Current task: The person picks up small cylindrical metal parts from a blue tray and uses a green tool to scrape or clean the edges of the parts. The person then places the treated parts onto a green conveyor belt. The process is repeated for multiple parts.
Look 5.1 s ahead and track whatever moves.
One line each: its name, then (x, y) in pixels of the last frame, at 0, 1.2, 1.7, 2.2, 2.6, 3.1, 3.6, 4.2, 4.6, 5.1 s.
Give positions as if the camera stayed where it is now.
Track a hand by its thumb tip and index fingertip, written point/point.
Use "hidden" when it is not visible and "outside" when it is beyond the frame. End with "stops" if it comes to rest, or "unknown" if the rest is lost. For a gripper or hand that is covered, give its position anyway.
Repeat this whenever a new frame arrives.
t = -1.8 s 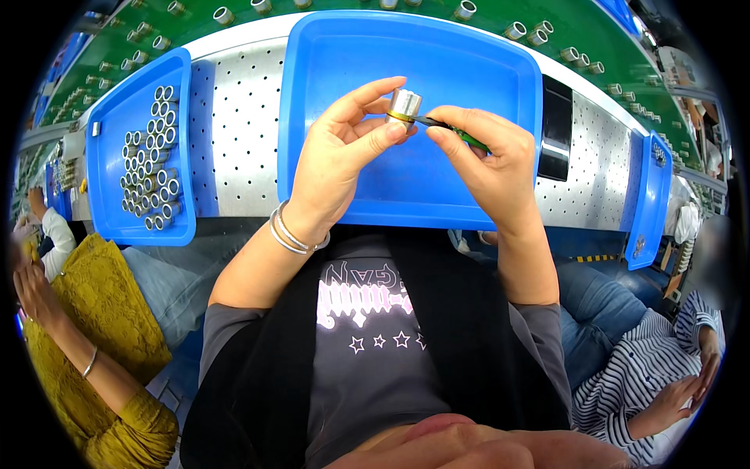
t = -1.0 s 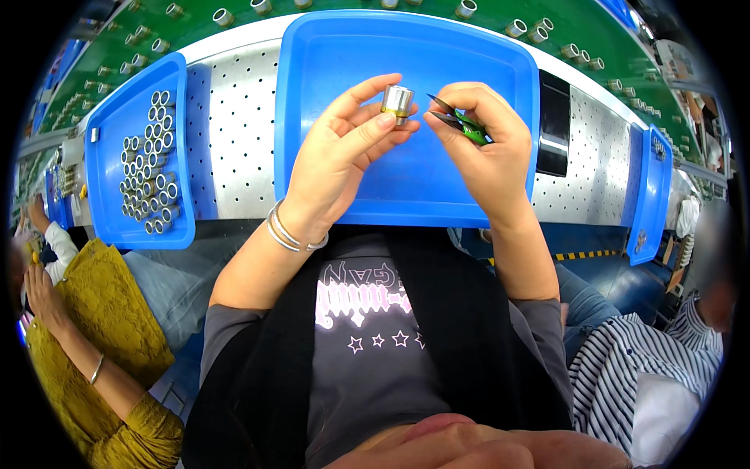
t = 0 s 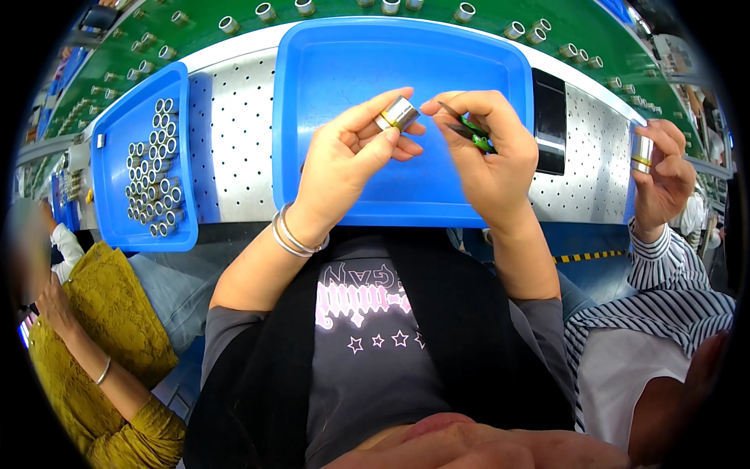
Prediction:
green-handled snips: (471, 131) (436, 135) (427, 132) (422, 134) (425, 136) (440, 137) (445, 143) (462, 140) (452, 123) (455, 119)
metal cylinder with yellow band: (397, 116) (370, 110) (366, 112) (363, 112) (365, 114) (380, 116) (384, 116) (390, 118) (402, 130) (404, 127)
left hand: (399, 129)/(406, 91) (378, 128)/(373, 85) (373, 127)/(367, 86) (371, 131)/(364, 87) (374, 135)/(367, 90) (388, 141)/(380, 87) unknown
right hand: (443, 124)/(443, 110) (420, 144)/(422, 120) (412, 138)/(412, 120) (404, 137)/(407, 118) (407, 138)/(408, 120) (417, 140)/(421, 123) (419, 145)/(424, 127) (429, 137)/(434, 117) (420, 126)/(417, 112) (429, 120)/(418, 109)

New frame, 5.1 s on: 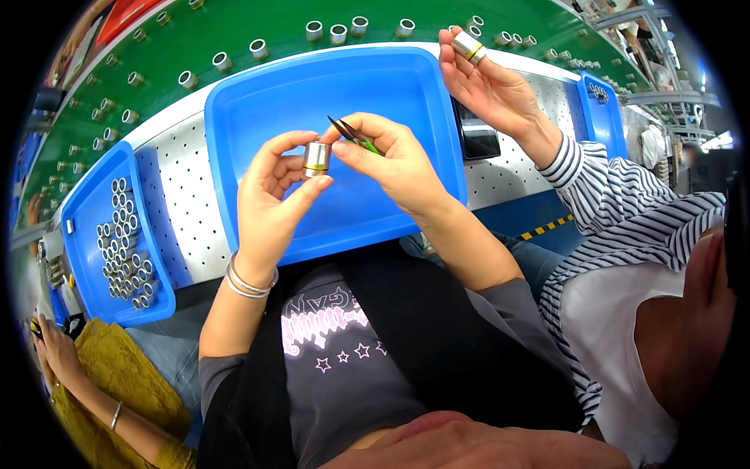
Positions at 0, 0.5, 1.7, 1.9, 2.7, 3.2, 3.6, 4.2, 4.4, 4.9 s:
green-handled snips: (357, 138) (361, 132) (304, 39) (406, 57) (504, 102) (512, 101) (516, 97) (524, 93) (500, 39) (167, 51)
metal cylinder with yellow band: (316, 159) (325, 158) (296, 55) (292, 41) stops
left hand: (327, 182)/(312, 139) (340, 180)/(313, 116) (279, 177)/(277, 144) (256, 157)/(252, 132) (243, 149)/(245, 142) (232, 141)/(233, 148) (222, 143)/(214, 111) (225, 131)/(221, 106) (237, 113)/(243, 98) (204, 120)/(215, 114)
right hand: (334, 147)/(324, 140) (342, 140)/(332, 138) (303, 46)/(301, 40) (381, 50)/(371, 49) (491, 88)/(486, 88) (500, 90)/(497, 92) (502, 87)/(502, 89) (511, 83)/(511, 80) (486, 34)/(480, 31) (161, 60)/(161, 49)

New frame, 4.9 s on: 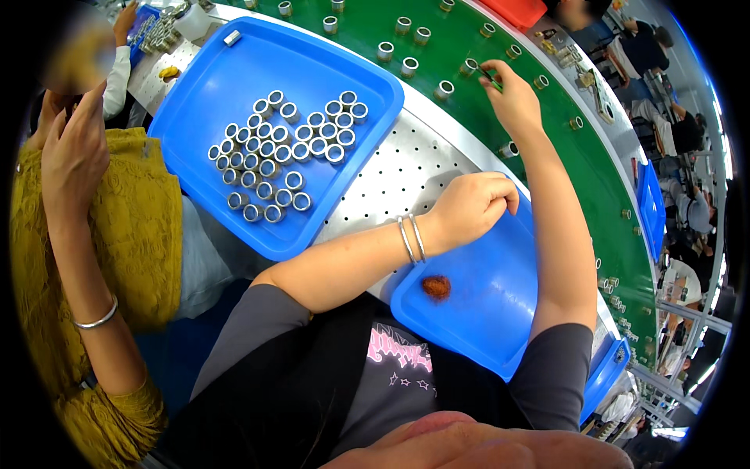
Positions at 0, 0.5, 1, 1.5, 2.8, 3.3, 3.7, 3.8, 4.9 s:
green-handled snips: (492, 80) (533, 104) (558, 250) (539, 257) (561, 282) (560, 285) (553, 289) (552, 288) (533, 271)
metal cylinder with yellow band: (469, 67) (506, 89) (543, 244) (528, 263) (528, 272) (523, 259) (525, 262) (524, 263) (524, 255)
left hand: (499, 200)/(508, 209) (511, 171)/(517, 152) (527, 245)/(541, 220) (513, 265)/(528, 224) (509, 270)/(529, 234) (507, 255)/(517, 231) (512, 262)/(520, 235) (510, 266)/(521, 237) (513, 259)/(519, 224)
right hand: (484, 80)/(488, 69) (518, 96)/(515, 89) (544, 244)/(541, 235) (521, 251)/(529, 234) (539, 273)/(544, 260) (539, 274)/(543, 267) (533, 275)/(539, 268) (530, 276)/(536, 269) (525, 270)/(530, 260)

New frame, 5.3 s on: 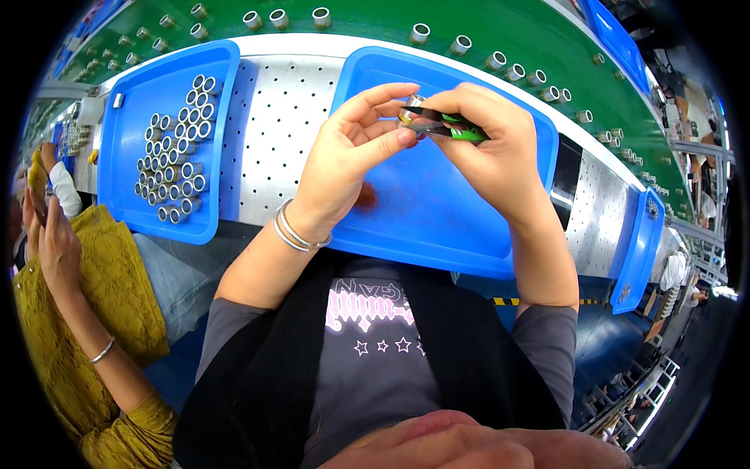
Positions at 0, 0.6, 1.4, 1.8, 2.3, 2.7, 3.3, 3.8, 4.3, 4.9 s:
green-handled snips: (449, 125) (489, 68) (533, 85) (474, 103) (447, 119) (448, 120) (458, 113) (458, 105) (457, 121) (493, 107)
metal cylinder with yellow band: (412, 111) (422, 118) (418, 119) (395, 96) (397, 100) (398, 102) (394, 100) (394, 104) (402, 113) (395, 101)
left hand: (415, 134)/(412, 89) (415, 137)/(420, 90) (416, 138)/(418, 96) (390, 110)/(391, 75) (395, 116)/(393, 77) (396, 119)/(394, 78) (381, 108)/(391, 80) (380, 108)/(393, 79) (400, 128)/(412, 90) (393, 116)/(397, 81)
right hand: (434, 130)/(427, 109) (460, 65)/(460, 69) (482, 79)/(482, 76) (448, 108)/(447, 81) (432, 124)/(433, 106) (431, 124)/(434, 107) (425, 113)/(429, 98) (424, 106)/(424, 94) (432, 117)/(433, 105) (464, 111)/(471, 89)

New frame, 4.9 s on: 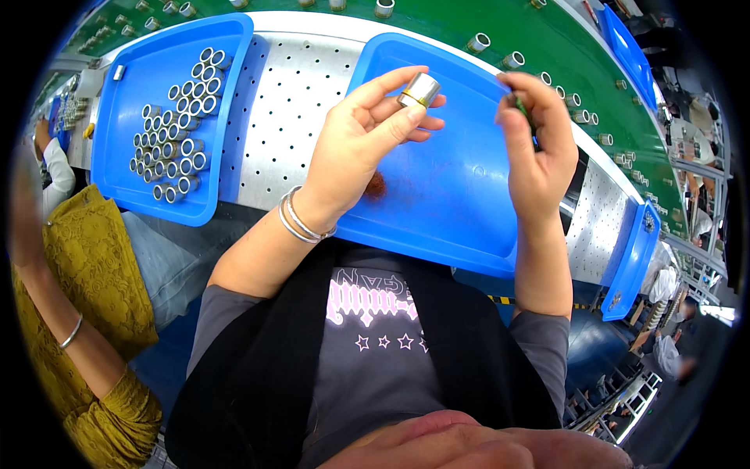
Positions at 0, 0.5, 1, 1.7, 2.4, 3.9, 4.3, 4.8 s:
green-handled snips: (521, 110) (477, 129) (480, 132) (489, 37) outside (524, 212) (523, 212) (519, 176)
metal cylinder with yellow band: (420, 91) (421, 96) (426, 98) (460, 30) hidden hidden hidden hidden
metal cylinder with yellow band: hidden hidden hidden hidden outside (454, 152) (458, 152) (472, 178)
left hand: (418, 107)/(422, 71) (427, 118)/(422, 70) (434, 124)/(427, 72) (409, 121)/(417, 101) (383, 80)/(392, 76) (448, 165)/(453, 124) (454, 165)/(454, 120) (462, 194)/(472, 132)
right hand: (492, 110)/(500, 89) (454, 129)/(456, 111) (459, 129)/(457, 114) (469, 32)/(469, 28) outside (486, 203)/(490, 202) (484, 202)/(485, 198) (493, 173)/(497, 161)

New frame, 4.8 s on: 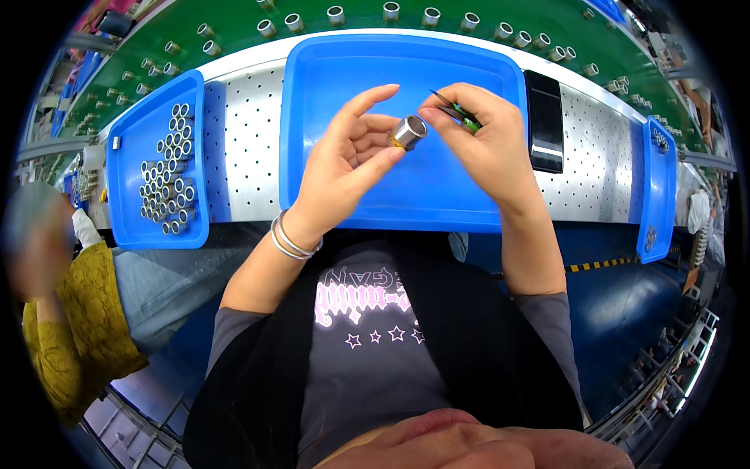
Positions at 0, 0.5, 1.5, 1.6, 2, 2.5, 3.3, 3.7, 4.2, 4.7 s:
green-handled snips: (461, 115) (460, 118) (532, 97) (479, 91) (413, 122) (416, 126) (416, 120) (419, 119) (424, 132) (450, 103)
metal cylinder with yellow band: (408, 132) (389, 117) (383, 122) (374, 112) (362, 103) (365, 105) (365, 111) (365, 110) (368, 120) (360, 109)
left hand: (401, 151)/(392, 90) (384, 131)/(387, 94) (379, 137)/(381, 94) (371, 127)/(374, 88) (355, 116)/(356, 81) (363, 124)/(358, 83) (360, 124)/(362, 89) (358, 123)/(365, 90) (368, 134)/(375, 95) (359, 122)/(365, 86)
right hand: (430, 121)/(431, 109) (420, 117)/(422, 108) (505, 79)/(465, 36) (492, 72)/(454, 29) (396, 128)/(396, 111) (398, 127)/(397, 115) (395, 120)/(397, 106) (399, 118)/(396, 106) (411, 132)/(396, 111) (414, 108)/(426, 80)

